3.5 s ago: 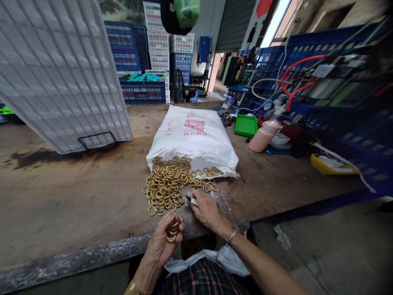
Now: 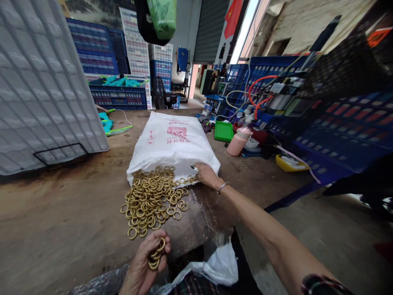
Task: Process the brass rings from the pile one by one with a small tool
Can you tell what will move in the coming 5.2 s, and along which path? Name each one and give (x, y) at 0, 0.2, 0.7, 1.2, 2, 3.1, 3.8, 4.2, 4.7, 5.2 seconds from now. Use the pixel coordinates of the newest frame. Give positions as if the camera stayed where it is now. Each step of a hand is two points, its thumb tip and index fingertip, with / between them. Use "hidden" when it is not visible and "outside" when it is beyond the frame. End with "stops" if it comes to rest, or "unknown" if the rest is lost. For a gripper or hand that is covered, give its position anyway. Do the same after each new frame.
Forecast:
small knife with white handle: (195, 168) (197, 166) (190, 180) (190, 187) (189, 204) (192, 227) (182, 244) (195, 201) (191, 197) (182, 235)
handful of brass rings: (156, 254) (156, 254) (156, 254) (155, 255) (165, 258) (184, 274) (181, 277) (179, 279) (173, 269) (172, 270)
brass ring: hidden hidden hidden hidden (177, 217) (185, 243) (182, 249) hidden hidden hidden
left hand: (162, 239)/(164, 234) (162, 238)/(164, 235) (162, 237)/(165, 235) (162, 238)/(164, 234) (167, 234)/(166, 227) (187, 245)/(185, 253) (184, 246)/(181, 256) (182, 249)/(185, 259) (175, 246)/(175, 248) (172, 238)/(172, 242)
right hand: (198, 174)/(192, 171) (203, 173)/(197, 169) (195, 183)/(193, 178) unknown

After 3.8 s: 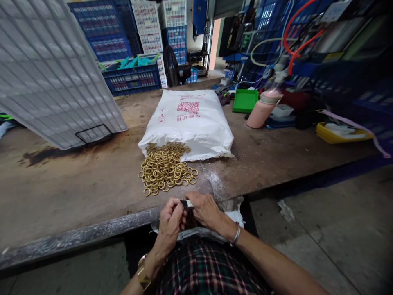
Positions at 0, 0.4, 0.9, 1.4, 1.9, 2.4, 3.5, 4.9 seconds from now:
small knife with white handle: (188, 204) (202, 171) (199, 167) (185, 195) (186, 191) (188, 190) (182, 199) (195, 183)
handful of brass rings: (181, 222) (179, 223) (176, 217) (175, 218) (174, 218) (173, 219) hidden hidden
brass ring: hidden hidden hidden (177, 197) (177, 198) (178, 199) (176, 210) hidden
brass ring: hidden hidden hidden hidden hidden hidden (192, 180) (187, 187)
left hand: (185, 202)/(183, 210) (183, 204)/(186, 212) (177, 201)/(179, 204) (176, 196)/(177, 200) (176, 199)/(178, 202) (176, 199)/(176, 206) (177, 214)/(177, 227) unknown
right hand: (195, 205)/(187, 202) (203, 175)/(199, 174) (198, 169)/(197, 168) (179, 195)/(177, 197) (180, 194)/(182, 200) (181, 192)/(180, 198) (190, 202)/(186, 198) (189, 181)/(186, 185)

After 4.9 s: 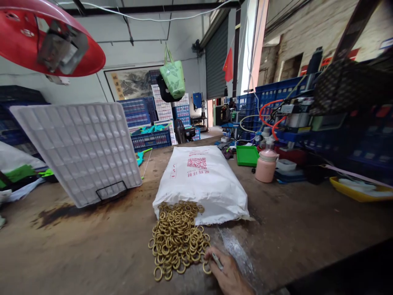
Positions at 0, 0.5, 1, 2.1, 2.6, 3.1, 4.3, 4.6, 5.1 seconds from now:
small knife with white handle: (217, 261) (216, 266) (210, 276) outside outside (205, 256) (201, 282) (203, 275) (199, 294)
brass ring: (208, 267) (205, 279) outside outside outside hidden hidden hidden hidden
right hand: (208, 257)/(205, 263) (205, 269)/(202, 273) (199, 286)/(198, 294) outside outside (206, 260)/(208, 255) (194, 284)/(197, 294) (196, 278)/(198, 292) outside

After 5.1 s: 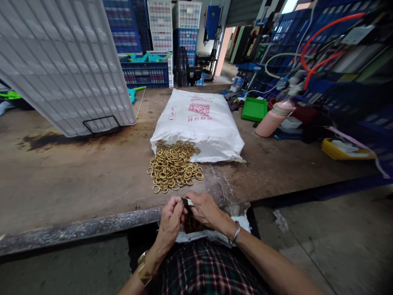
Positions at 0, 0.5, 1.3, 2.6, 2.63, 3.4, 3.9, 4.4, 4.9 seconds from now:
small knife with white handle: (189, 202) (194, 181) (193, 193) (191, 190) (191, 189) (184, 201) (184, 201) (192, 187) (190, 168)
brass ring: hidden hidden (182, 196) (181, 198) (181, 198) (179, 200) (178, 201) (185, 206) hidden
left hand: (184, 199)/(184, 209) (181, 200)/(183, 207) (181, 197)/(180, 201) (181, 199)/(182, 206) (181, 199)/(182, 206) (178, 198)/(179, 205) (178, 199)/(179, 207) (184, 206)/(184, 215) (175, 199)/(176, 203)
right hand: (193, 205)/(188, 204) (195, 182)/(195, 180) (185, 194)/(187, 197) (183, 193)/(186, 201) (184, 193)/(186, 201) (188, 204)/(184, 202) (189, 206)/(184, 204) (194, 190)/(191, 189) (191, 171)/(186, 167)

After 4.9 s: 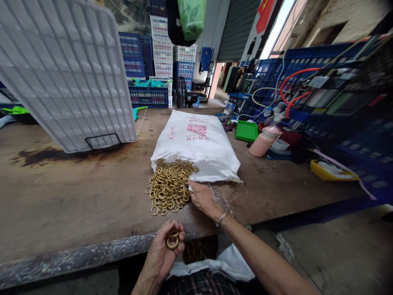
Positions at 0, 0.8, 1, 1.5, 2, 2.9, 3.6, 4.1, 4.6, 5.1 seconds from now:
small knife with white handle: (189, 188) (190, 204) (188, 204) (188, 201) (184, 215) (187, 199) (194, 201) (189, 205) (188, 203) (187, 207)
handful of brass rings: (173, 240) (174, 236) (174, 234) (175, 232) (173, 232) (168, 233) (170, 227) (171, 230) (172, 232) hidden
left hand: (175, 222)/(176, 227) (181, 207)/(180, 213) (180, 208)/(180, 215) (180, 211)/(178, 219) (178, 211)/(175, 220) (173, 210)/(170, 220) (177, 208)/(175, 207) (181, 210)/(180, 215) (179, 211)/(178, 218) (179, 212)/(178, 219)
right hand: (190, 191)/(186, 187) (183, 204)/(182, 209) (180, 204)/(182, 210) (181, 204)/(181, 210) (186, 219)/(181, 221) (188, 202)/(186, 196) (184, 202)/(186, 208) (181, 206)/(186, 212) stops

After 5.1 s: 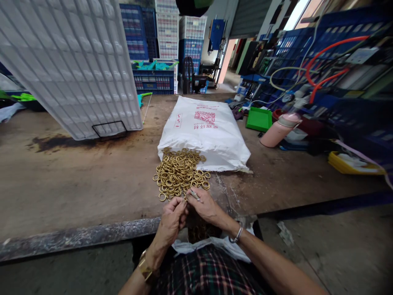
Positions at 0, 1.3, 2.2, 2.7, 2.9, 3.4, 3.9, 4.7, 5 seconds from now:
small knife with white handle: (195, 195) (198, 187) (200, 191) (198, 192) (198, 193) (194, 192) (196, 194) (199, 187) (193, 190)
left hand: (187, 200)/(185, 206) (180, 199)/(179, 207) (186, 193)/(184, 194) (186, 193)/(183, 199) (183, 191)/(180, 191) (186, 194)/(186, 196) (185, 196)/(183, 200) stops
right hand: (187, 194)/(191, 202) (198, 190)/(194, 185) (192, 191)/(193, 192) (191, 191)/(190, 192) (191, 192)/(190, 193) (186, 193)/(189, 196) (191, 195)/(189, 197) (199, 192)/(196, 190) (187, 189)/(188, 196)

